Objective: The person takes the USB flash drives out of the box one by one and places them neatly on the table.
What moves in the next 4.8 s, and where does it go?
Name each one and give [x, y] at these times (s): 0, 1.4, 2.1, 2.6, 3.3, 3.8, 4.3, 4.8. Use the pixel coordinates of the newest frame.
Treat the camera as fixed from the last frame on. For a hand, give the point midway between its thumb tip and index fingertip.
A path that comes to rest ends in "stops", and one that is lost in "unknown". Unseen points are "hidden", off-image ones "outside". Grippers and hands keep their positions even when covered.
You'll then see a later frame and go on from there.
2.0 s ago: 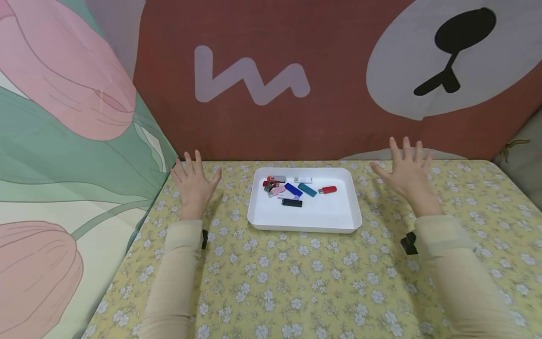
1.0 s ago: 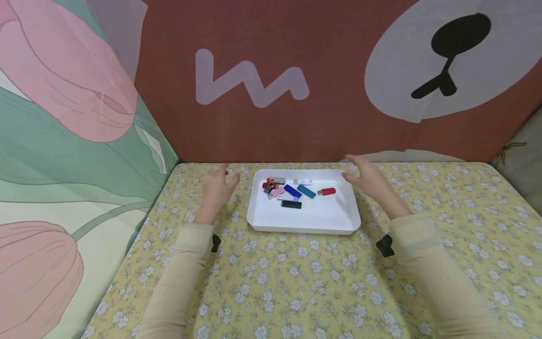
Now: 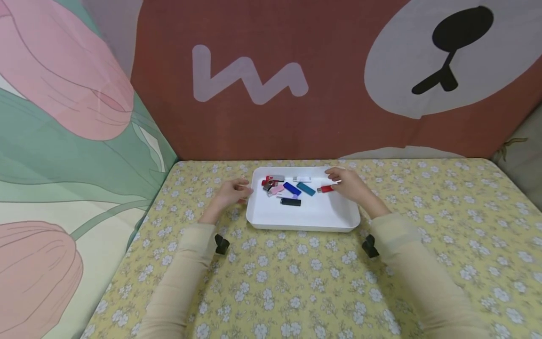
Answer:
red USB flash drive: [325, 189] [326, 189] [323, 189] [323, 190] [322, 179] [331, 169] [350, 163] [366, 169]
right hand: [331, 179] [331, 185] [329, 190] [327, 191] [327, 180] [336, 170] [353, 162] [370, 168]

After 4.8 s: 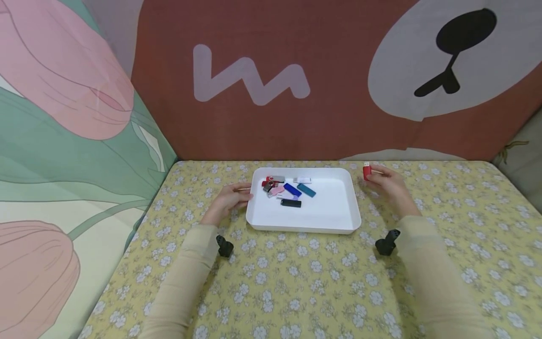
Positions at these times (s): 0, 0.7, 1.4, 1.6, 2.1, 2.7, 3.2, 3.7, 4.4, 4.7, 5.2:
red USB flash drive: [367, 170] [373, 179] [371, 181] stops
right hand: [370, 170] [377, 178] [375, 180] [374, 180] [373, 182] [377, 183] [369, 169] [338, 168] [302, 187] [298, 192] [296, 196]

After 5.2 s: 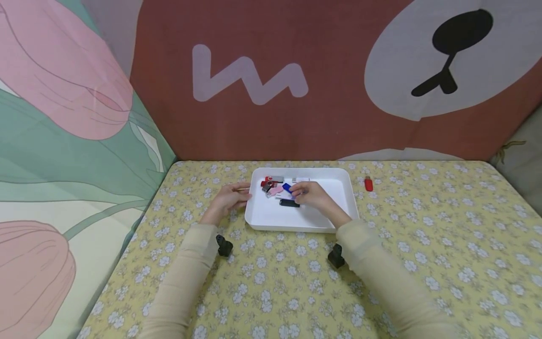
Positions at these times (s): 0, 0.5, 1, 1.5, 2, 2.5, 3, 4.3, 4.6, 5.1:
black USB flash drive: [290, 202] [290, 202] [288, 204] [290, 203] [296, 189] [310, 180] [324, 177] [353, 175] [361, 174] [369, 177]
right hand: [295, 196] [295, 200] [295, 204] [296, 204] [301, 192] [313, 178] [327, 172] [357, 168] [365, 169] [374, 172]

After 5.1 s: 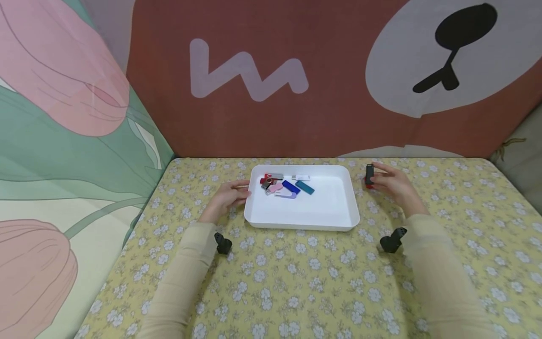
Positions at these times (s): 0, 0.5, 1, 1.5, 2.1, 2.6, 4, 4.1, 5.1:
black USB flash drive: [369, 174] [375, 176] [380, 178] [384, 181] stops
right hand: [374, 169] [380, 172] [384, 174] [388, 177] [389, 178] [389, 178] [389, 181] [389, 180] [395, 175]

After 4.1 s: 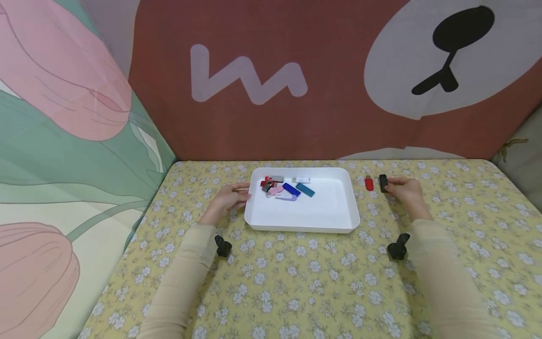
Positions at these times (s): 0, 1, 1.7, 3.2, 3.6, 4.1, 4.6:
right hand: [390, 182] [395, 177] [354, 165] [319, 182] [319, 185] [312, 187] [311, 189]

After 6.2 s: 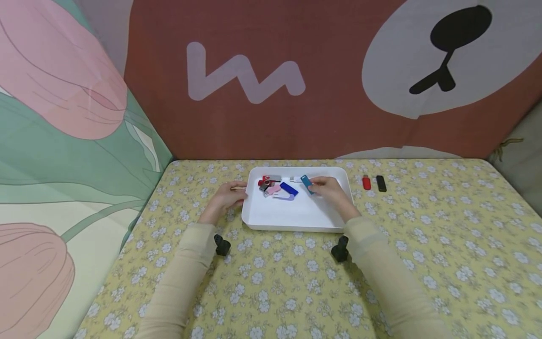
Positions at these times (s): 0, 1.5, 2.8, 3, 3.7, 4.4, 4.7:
teal USB flash drive: [307, 184] [317, 179] [326, 172] [332, 171] [353, 171] [372, 173] [377, 174]
right hand: [312, 185] [320, 173] [330, 166] [337, 164] [359, 165] [375, 169] [380, 170]

